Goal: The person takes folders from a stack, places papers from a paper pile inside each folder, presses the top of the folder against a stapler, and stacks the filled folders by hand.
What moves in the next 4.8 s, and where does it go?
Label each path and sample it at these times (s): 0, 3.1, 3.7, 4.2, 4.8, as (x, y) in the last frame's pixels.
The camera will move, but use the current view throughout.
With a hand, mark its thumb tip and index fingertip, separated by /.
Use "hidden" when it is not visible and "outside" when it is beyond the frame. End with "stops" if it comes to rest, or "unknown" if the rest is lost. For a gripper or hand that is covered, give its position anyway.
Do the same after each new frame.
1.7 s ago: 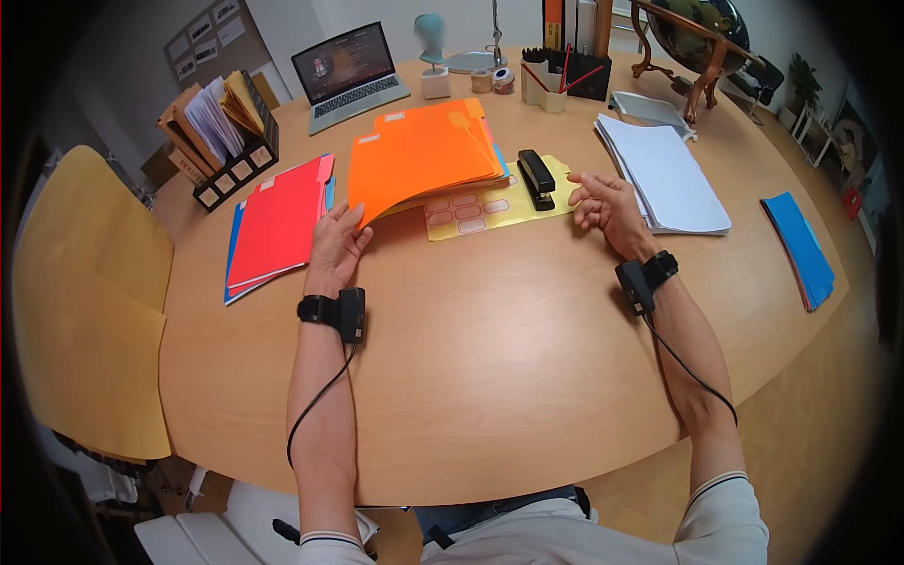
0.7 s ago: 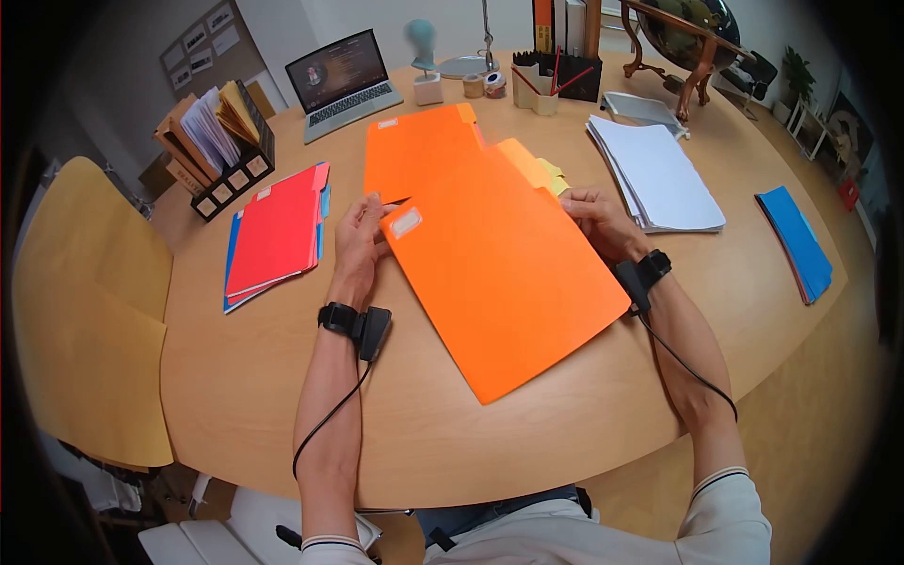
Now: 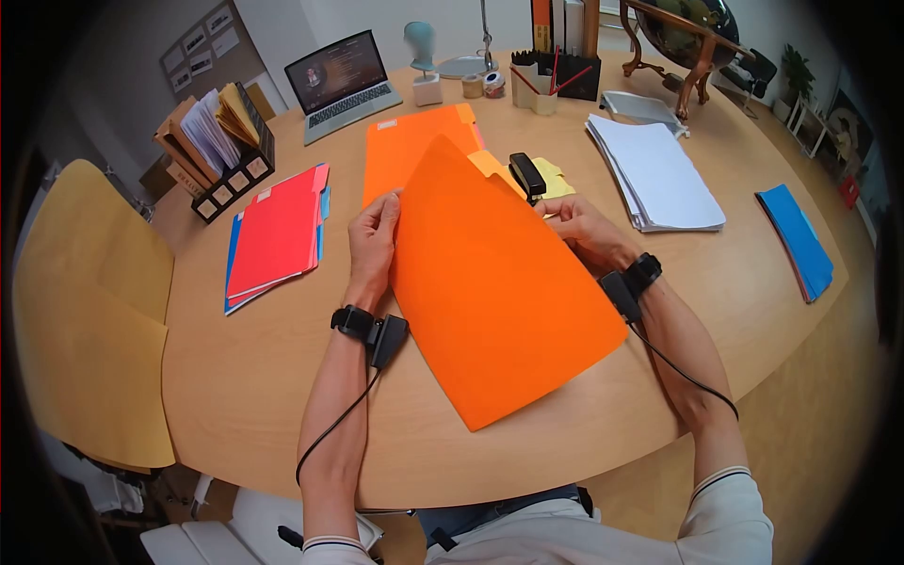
orange folder with label: (494, 282) (429, 333) (396, 351) (401, 338) (500, 317)
white paper sheet: (657, 172) (574, 166) (484, 291) (486, 315) hidden
left hand: (394, 197)/(407, 193) (326, 305)/(343, 320) (385, 68)/(394, 85) (345, 213)/(370, 238) (439, 270)/(412, 242)
right hand: (538, 226)/(537, 228) (566, 153)/(570, 162) (557, 257)/(545, 255) (516, 248)/(547, 246) (517, 266)/(552, 268)

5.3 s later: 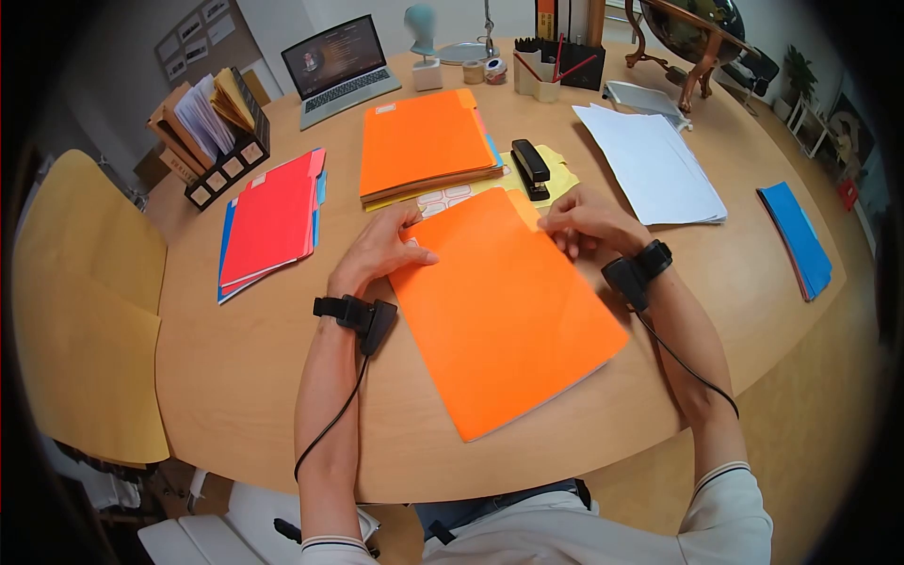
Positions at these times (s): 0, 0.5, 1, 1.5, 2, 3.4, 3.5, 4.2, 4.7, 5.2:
orange folder with label: (504, 308) (512, 317) (513, 306) (517, 294) (516, 296) (518, 325) (515, 319) (459, 160) (259, 162) (265, 208)
left hand: (432, 261)/(413, 237) (438, 265)/(449, 231) (433, 229)/(426, 208) (426, 223)/(421, 215) (424, 222)/(419, 208) (432, 246)/(432, 241) (430, 236)/(429, 223) (459, 242)/(462, 240) (303, 190)/(323, 195) (272, 218)/(296, 226)
right hand: (543, 227)/(560, 241) (540, 205)/(561, 220) (554, 205)/(577, 213) (555, 191)/(558, 159) (560, 200)/(540, 169) (567, 223)/(583, 227) (568, 215)/(581, 222) (599, 159)/(593, 163) (593, 153)/(573, 160) (584, 161)/(567, 164)

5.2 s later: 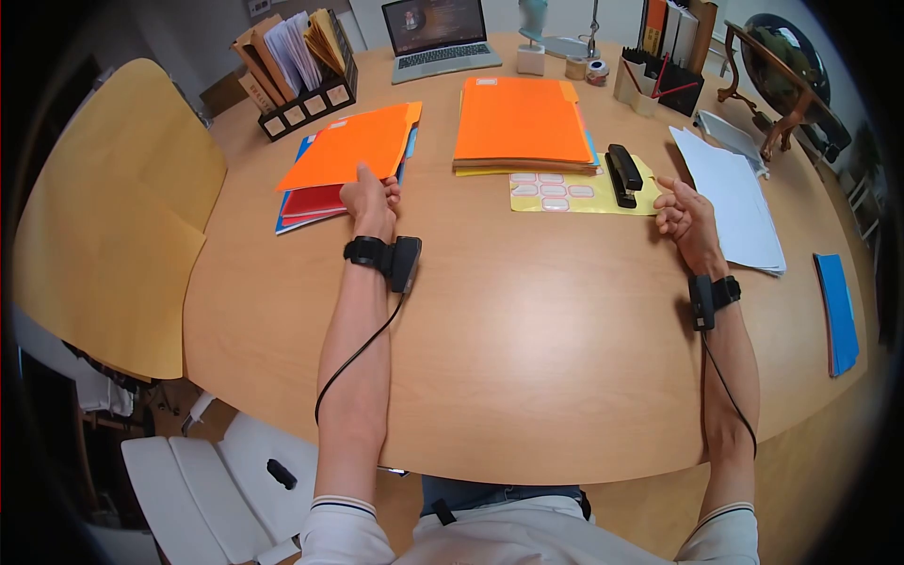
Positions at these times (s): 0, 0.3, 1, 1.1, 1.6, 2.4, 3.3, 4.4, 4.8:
orange folder with label: (353, 147) (361, 149) (367, 149) (370, 148) (386, 140) (416, 117) stops
orange folder with label: (521, 120) (521, 120) (521, 120) (521, 120) (521, 120) (521, 120) (546, 140) (525, 148) (530, 151)
left hand: (357, 160)/(379, 174) (362, 152)/(387, 179) (332, 194)/(288, 201) (332, 193)/(293, 201) (338, 176)/(322, 177) (479, 157)/(479, 129) (518, 187)/(520, 175) (478, 180)/(468, 170) (484, 184)/(476, 170)
right hand: (678, 182)/(660, 180) (677, 182)/(659, 182) (671, 184)/(655, 185) (669, 183)/(654, 185) (665, 186)/(651, 188) (662, 188)/(649, 190) (661, 185)/(646, 204) (632, 196)/(630, 174) (630, 192)/(628, 171)

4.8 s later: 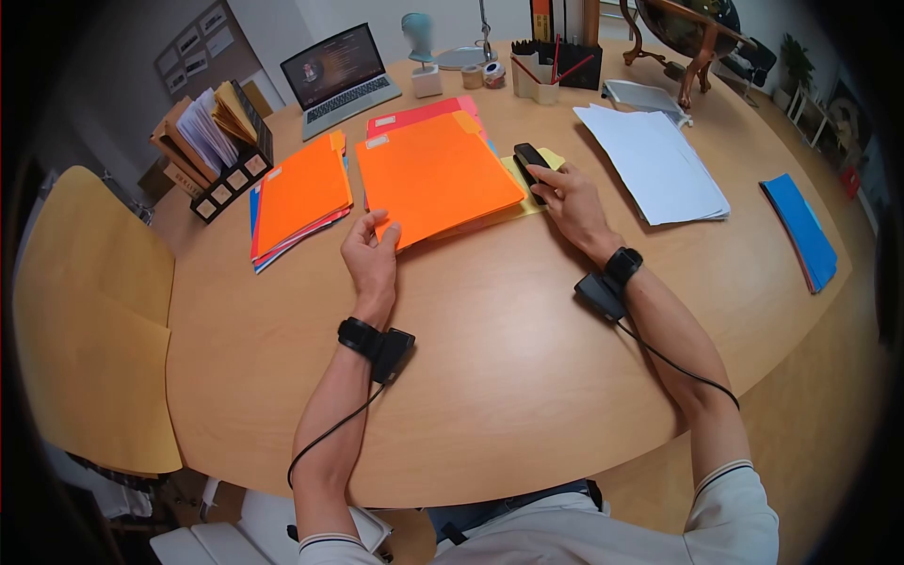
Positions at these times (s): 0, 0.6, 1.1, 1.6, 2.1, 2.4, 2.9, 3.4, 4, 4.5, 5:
orange folder with label: (435, 177) (450, 163) (493, 219) (476, 274) (494, 289) (487, 304) (457, 310) (429, 333) (428, 334) (420, 335) (393, 346)
white paper sheet: (653, 165) (653, 165) (653, 165) (653, 165) (653, 165) (653, 165) (653, 165) (654, 159) (620, 135) (498, 199) (484, 314)
left hand: (395, 223)/(385, 212) (397, 221)/(367, 199) (416, 221)/(394, 196) (394, 222)/(371, 200) (406, 218)/(394, 201) (412, 221)/(409, 208) (358, 221)/(380, 227) (341, 241)/(351, 250) (334, 247)/(346, 250) (344, 221)/(355, 232) (354, 240)/(360, 250)
right hand: (539, 188)/(532, 169) (546, 172)/(550, 167) (561, 185)/(554, 200) (542, 217)/(535, 242) (543, 203)/(524, 223) (536, 228)/(531, 242) (520, 224)/(523, 242) (611, 162)/(632, 162) (636, 151)/(638, 154) (550, 152)/(544, 169) (527, 250)/(551, 259)

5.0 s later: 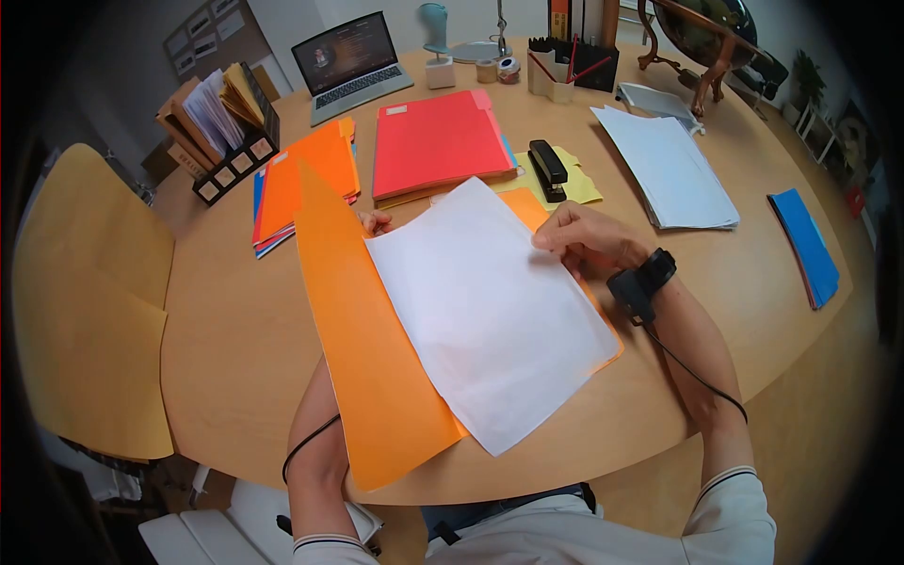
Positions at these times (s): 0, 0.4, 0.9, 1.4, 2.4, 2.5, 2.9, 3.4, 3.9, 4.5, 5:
orange folder with label: (395, 339) (409, 333) (504, 297) (521, 304) (524, 321) (528, 314) (530, 301) (532, 295) (526, 297) (524, 295) (525, 336)
white paper sheet: (492, 311) (513, 296) hidden hidden hidden hidden hidden hidden hidden hidden hidden
left hand: (361, 228)/(366, 239) (381, 222)/(372, 232) (420, 206)/(411, 220) (457, 258)/(413, 240) (445, 239)/(429, 224) (447, 237)/(437, 223) (445, 232)/(444, 233) (446, 225)/(440, 218) (443, 215)/(432, 205) (440, 212)/(435, 213) (451, 248)/(443, 242)
right hand: (540, 247)/(564, 258) (535, 226)/(546, 239) (522, 238)/(530, 252) (526, 228)/(546, 250) (565, 220)/(592, 221) (570, 215)/(597, 218) (569, 205)/(588, 213) (567, 201)/(574, 160) (567, 197)/(555, 166) (568, 202)/(583, 176) (572, 236)/(578, 229)

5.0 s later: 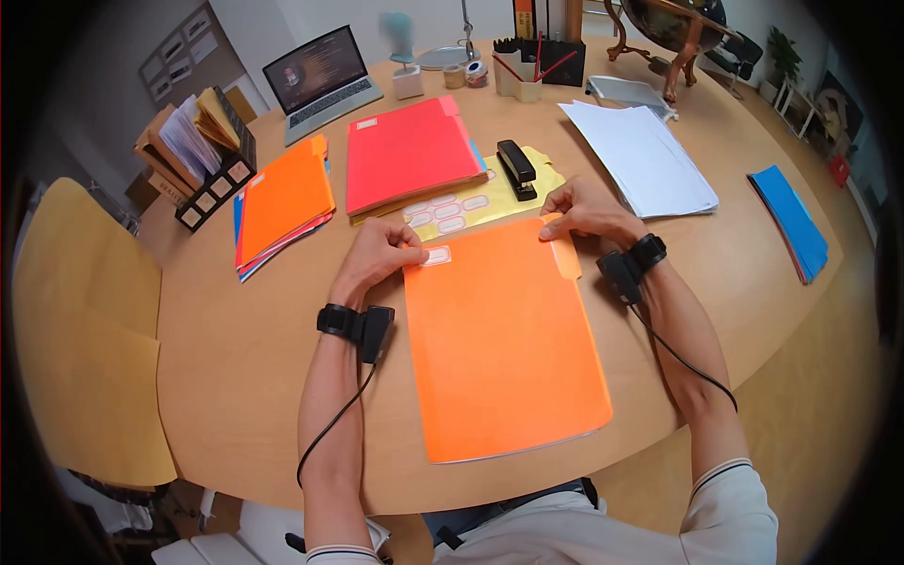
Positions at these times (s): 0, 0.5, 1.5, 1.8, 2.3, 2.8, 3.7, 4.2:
orange folder with label: (504, 339) (460, 145) (263, 199) (279, 199) stops
pink-red folder with label: (411, 153) (411, 153) (411, 153) (411, 153) (411, 153) (411, 151) (442, 167) (516, 209)
left hand: (426, 258)/(418, 252) (311, 205)/(409, 201) (279, 209)/(306, 215) (293, 205)/(317, 221) (344, 204)/(347, 205) (354, 216)/(350, 205) (371, 233)/(370, 188) (427, 277)/(436, 232)
right hand: (545, 236)/(551, 229) (582, 157)/(582, 165) (576, 156)/(563, 157) (573, 158)/(561, 159) (570, 159)/(558, 161) (569, 162)/(556, 166) (564, 162)/(548, 174) (613, 148)/(579, 151)

